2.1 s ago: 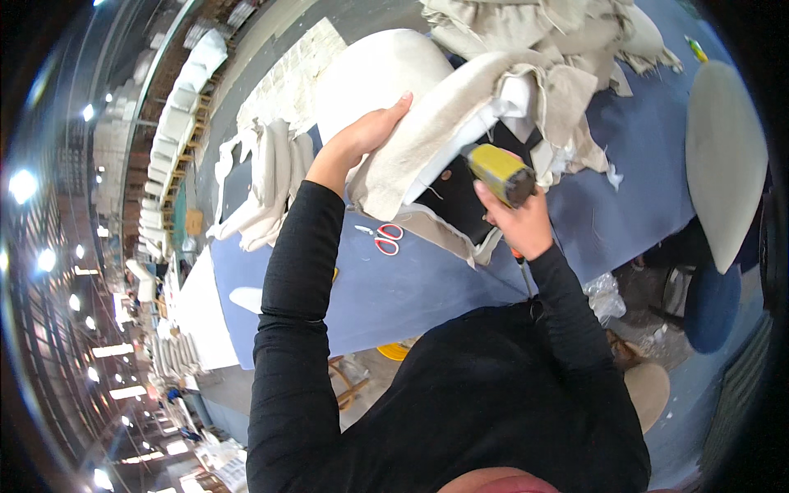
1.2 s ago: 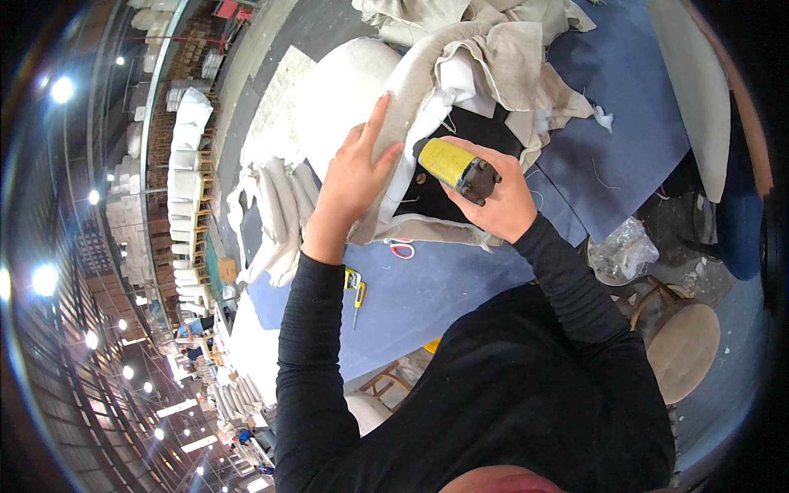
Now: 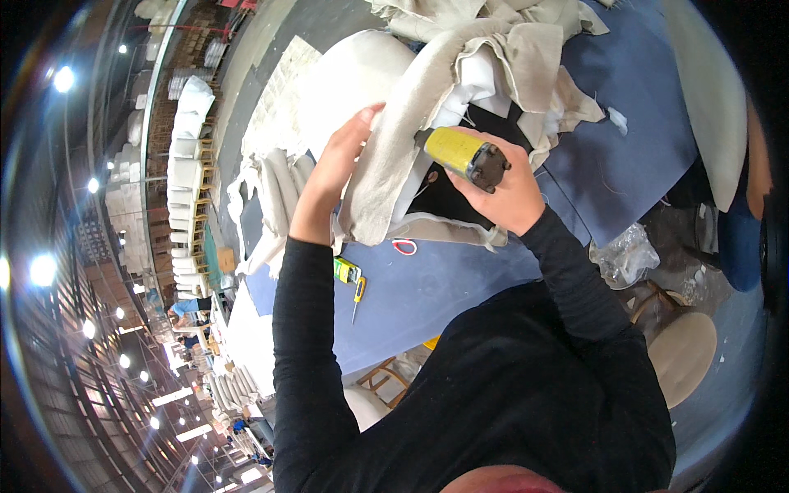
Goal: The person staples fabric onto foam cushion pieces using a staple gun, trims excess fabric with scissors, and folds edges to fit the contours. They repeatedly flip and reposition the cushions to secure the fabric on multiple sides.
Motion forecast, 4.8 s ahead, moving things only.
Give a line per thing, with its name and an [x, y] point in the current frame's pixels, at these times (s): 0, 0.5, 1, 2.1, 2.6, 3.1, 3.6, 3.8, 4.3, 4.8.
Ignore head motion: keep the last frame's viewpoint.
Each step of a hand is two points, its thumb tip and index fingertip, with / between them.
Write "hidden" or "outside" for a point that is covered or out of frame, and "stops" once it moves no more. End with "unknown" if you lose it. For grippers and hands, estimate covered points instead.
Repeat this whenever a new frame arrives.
beige fabric seat cushion with black underside: [422, 133] [435, 130] [447, 127] [443, 136] [444, 134] [444, 140] [447, 139] [447, 138] [447, 142] [446, 148]
yellow and black staple gun: [462, 157] [464, 161] [455, 179] [443, 216] [440, 220] [443, 221] [430, 239] [429, 248] [441, 248] [422, 264]
left hand: [389, 127]/[381, 107] [408, 157]/[402, 100] [406, 169]/[407, 100] [398, 194]/[397, 132] [393, 193]/[383, 135] [394, 207]/[382, 153] [394, 216]/[385, 152] [394, 218]/[385, 151] [388, 227]/[381, 165] [386, 235]/[386, 169]
right hand: [453, 174]/[450, 132] [453, 180]/[448, 139] [447, 195]/[439, 155] [440, 228]/[431, 182] [442, 230]/[429, 188] [439, 234]/[427, 186] [431, 250]/[417, 203] [427, 258]/[413, 209] [433, 260]/[425, 211] [426, 277]/[411, 223]

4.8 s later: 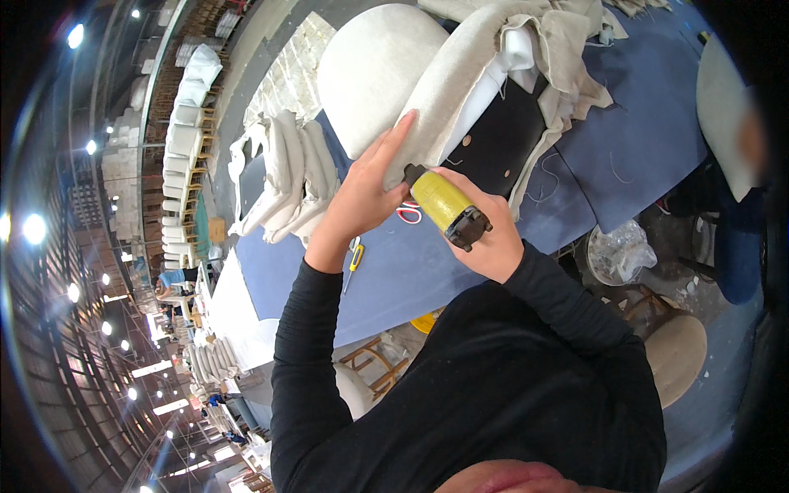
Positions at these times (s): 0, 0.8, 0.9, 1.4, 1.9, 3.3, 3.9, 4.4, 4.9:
beige fabric seat cushion with black underside: [475, 101] [473, 103] [475, 105] [536, 153] [594, 183] [532, 179] [534, 182] [541, 176] [533, 175]
yellow and black staple gun: [446, 206] [460, 205] [504, 192] [625, 158] stops
left hand: [403, 184]/[414, 112] [415, 203]/[402, 115] [426, 214]/[394, 126] [498, 238]/[485, 198] [509, 166]/[515, 175] [510, 233]/[475, 193] [509, 238]/[474, 197] [501, 238]/[471, 198] [449, 208]/[462, 205]
right hand: [444, 228]/[435, 168] [447, 224]/[443, 179] [489, 210]/[487, 181] [626, 126]/[619, 112] [646, 144]/[676, 126] [654, 221]/[633, 210] [640, 156]/[609, 155] [637, 211]/[617, 210] [617, 212]/[623, 204]

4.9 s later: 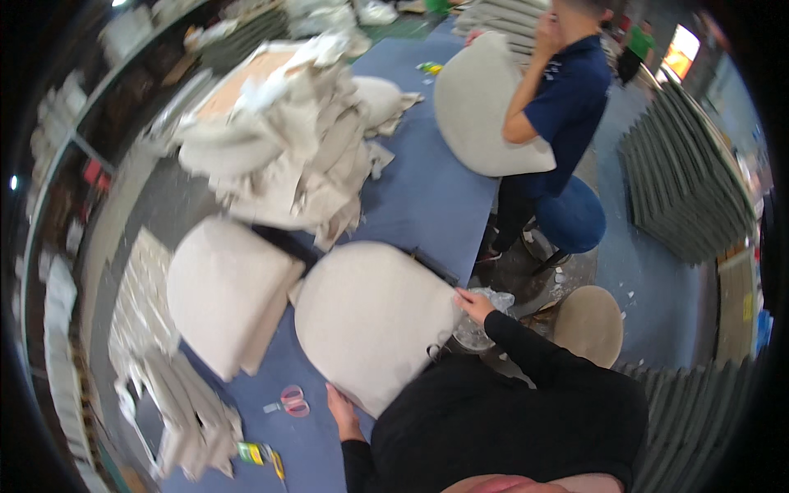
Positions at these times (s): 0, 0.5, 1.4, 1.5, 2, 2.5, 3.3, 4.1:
beige fabric seat cushion with black underside: [372, 320] [375, 323] [386, 287] [392, 283] [324, 328] [313, 338] [287, 334] [351, 380]
left hand: [325, 385]/[334, 378] [345, 406]/[360, 397] [340, 314]/[351, 279] [346, 311]/[364, 280] [304, 372]/[277, 334] [304, 352]/[272, 311] [307, 283]/[274, 264] [393, 470]/[397, 461]
right hand: [451, 297]/[453, 288] [471, 288]/[471, 284] [472, 243]/[451, 247] [470, 243]/[450, 246] [380, 315]/[371, 311] [337, 294]/[337, 299] [404, 314]/[406, 288] [336, 265]/[326, 254]

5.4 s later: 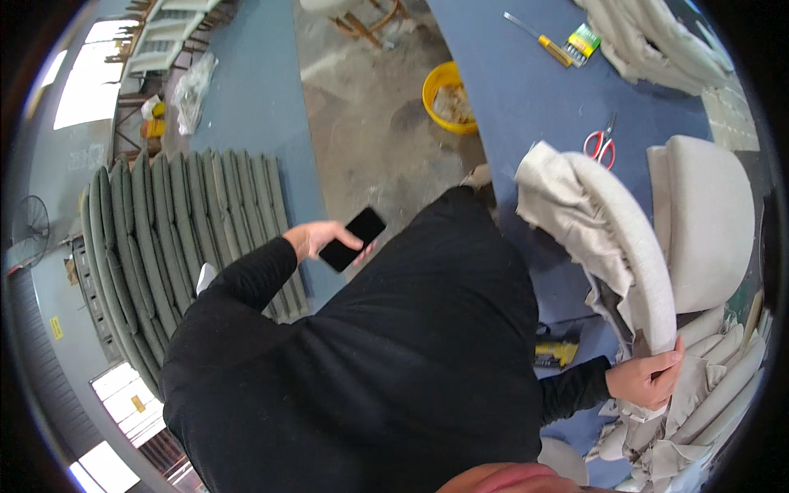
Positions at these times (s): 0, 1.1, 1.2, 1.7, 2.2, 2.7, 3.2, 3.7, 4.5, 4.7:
beige fabric seat cushion with black underside: [613, 253] [620, 267] [641, 294] [652, 319] [658, 308] [660, 320] [666, 337] [666, 273] [665, 300] [664, 306]
yellow and black staple gun: [555, 352] [555, 352] [555, 352] [555, 352] [555, 352] [555, 352] [547, 340] [643, 376] [651, 412] [654, 410]
left hand: [358, 248]/[370, 250] [342, 216]/[338, 218] [356, 198]/[352, 200] [500, 160]/[495, 162] [377, 183]/[372, 185] [648, 285]/[691, 259] [677, 324]/[699, 314] [704, 358]/[701, 322] [683, 352]/[699, 376] [682, 352]/[698, 380]
right hand: [681, 353]/[681, 337] [667, 356]/[671, 342] [669, 355]/[676, 342] [687, 326]/[691, 317] [669, 337]/[686, 333] [574, 327]/[591, 322] [541, 321]/[554, 344] [640, 347]/[659, 366] [653, 384]/[667, 394] [657, 381]/[669, 399]

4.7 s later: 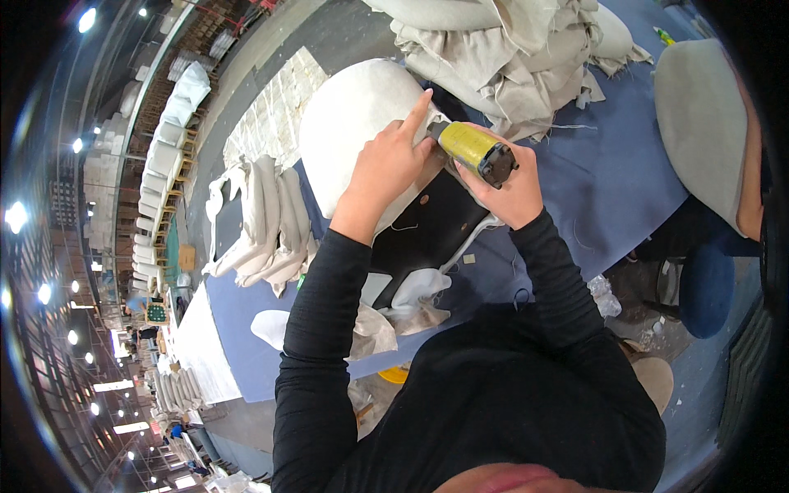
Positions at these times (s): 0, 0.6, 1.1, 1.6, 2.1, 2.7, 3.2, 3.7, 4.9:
beige fabric seat cushion with black underside: [404, 222] [390, 219] [396, 228] [395, 232] [392, 229] [397, 243] [395, 247] [387, 239] [385, 248]
yellow and black staple gun: [476, 152] [480, 149] [476, 148] [475, 161] [463, 175] [465, 186] [453, 203] [460, 197] [434, 224]
left hand: [429, 143]/[427, 91] [411, 121]/[403, 103] [425, 144]/[421, 104] [427, 155]/[432, 105] [420, 175]/[419, 110] [412, 174]/[419, 126] [414, 192]/[428, 131] [385, 155]/[384, 147] [377, 196]/[377, 156]
right hand: [460, 167]/[462, 128] [464, 166]/[464, 136] [462, 164]/[464, 141] [461, 175]/[463, 158] [450, 190]/[450, 171] [446, 199]/[449, 188] [441, 218]/[442, 202] [441, 207]/[443, 189] [417, 235]/[418, 206]

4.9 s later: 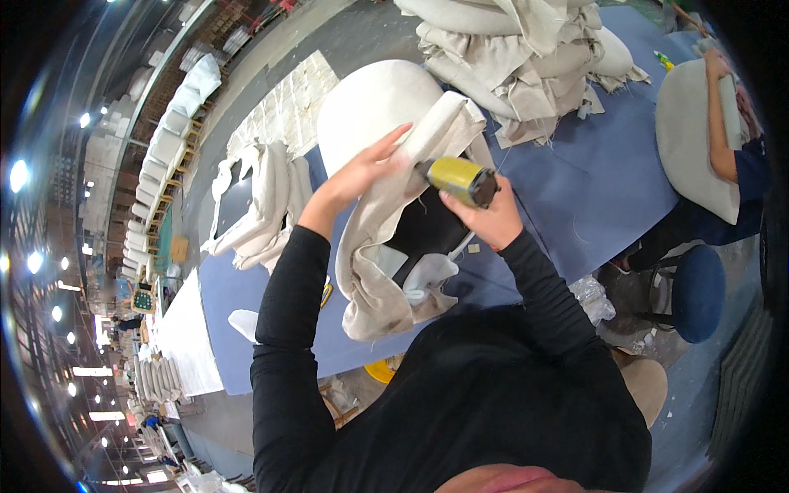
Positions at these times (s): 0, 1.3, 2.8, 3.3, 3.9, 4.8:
beige fabric seat cushion with black underside: [407, 212] [413, 217] [401, 226] [415, 305] [396, 320] [421, 265]
yellow and black staple gun: [461, 181] [439, 218] [474, 241] [587, 235] stops
left hand: [407, 159]/[407, 128] [397, 203]/[411, 143] [370, 275]/[349, 208] [340, 371]/[325, 344] [323, 324]/[310, 310] [386, 347]/[381, 339]
right hand: [442, 196]/[444, 172] [431, 232]/[426, 197] [466, 261]/[461, 237] [535, 233]/[529, 226] [468, 219]/[448, 210] [514, 279]/[521, 244]

